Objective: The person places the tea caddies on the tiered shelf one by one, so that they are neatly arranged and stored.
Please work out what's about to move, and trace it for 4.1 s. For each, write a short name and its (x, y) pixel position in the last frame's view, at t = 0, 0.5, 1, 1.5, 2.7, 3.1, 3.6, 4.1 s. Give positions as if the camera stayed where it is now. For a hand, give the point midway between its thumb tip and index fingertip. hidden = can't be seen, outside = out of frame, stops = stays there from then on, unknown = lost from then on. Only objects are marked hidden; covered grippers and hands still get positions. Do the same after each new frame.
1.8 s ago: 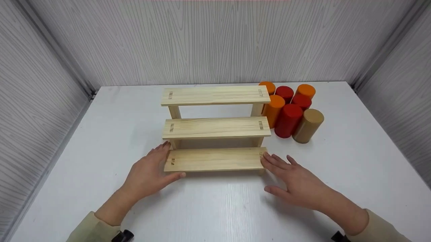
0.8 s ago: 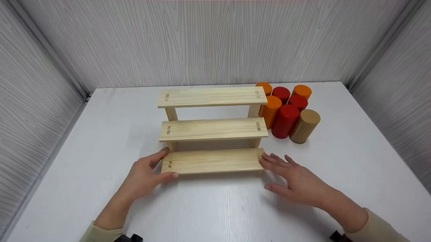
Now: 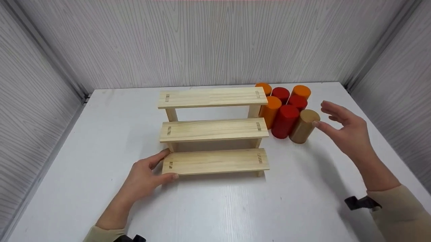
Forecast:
gold tea caddy: (304, 126) (304, 126) (304, 126) (304, 126) (308, 129) (307, 127) (297, 128) (288, 130)
right hand: (314, 110) (313, 109) (307, 112) (307, 114) (310, 115) (311, 114) (301, 115) (291, 117)

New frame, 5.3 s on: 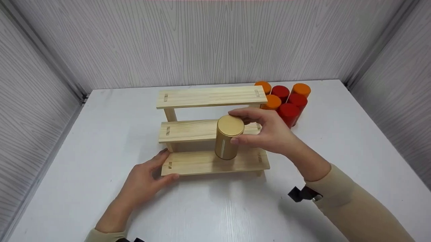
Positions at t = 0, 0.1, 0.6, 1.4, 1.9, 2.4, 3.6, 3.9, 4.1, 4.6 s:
gold tea caddy: (228, 137) (224, 137) (206, 142) (187, 151) stops
right hand: (228, 124) (223, 125) (203, 130) (182, 139) (182, 139) (180, 139) (198, 129) (230, 115) (255, 102) (290, 93)

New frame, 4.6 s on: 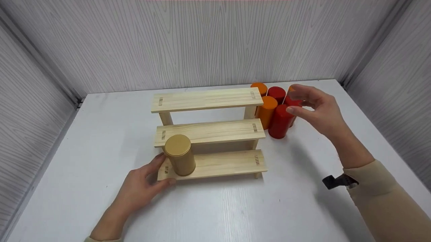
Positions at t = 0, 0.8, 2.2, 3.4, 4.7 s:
red tea caddy: (281, 122) (281, 122) (278, 126) (279, 133) (283, 139)
right hand: (286, 94) (286, 107) (277, 113) (279, 120) (285, 125)

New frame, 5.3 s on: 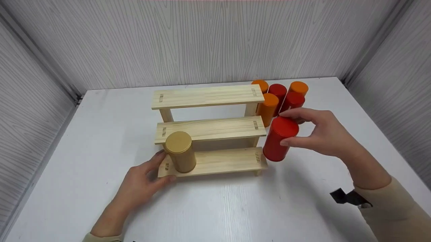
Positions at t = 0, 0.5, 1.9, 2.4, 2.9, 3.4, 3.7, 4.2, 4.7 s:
red tea caddy: (280, 139) (268, 142) (251, 146) (248, 146) stops
right hand: (278, 126) (266, 129) (248, 136) (246, 136) (245, 135) (244, 136) (243, 136) (243, 135) (246, 132)

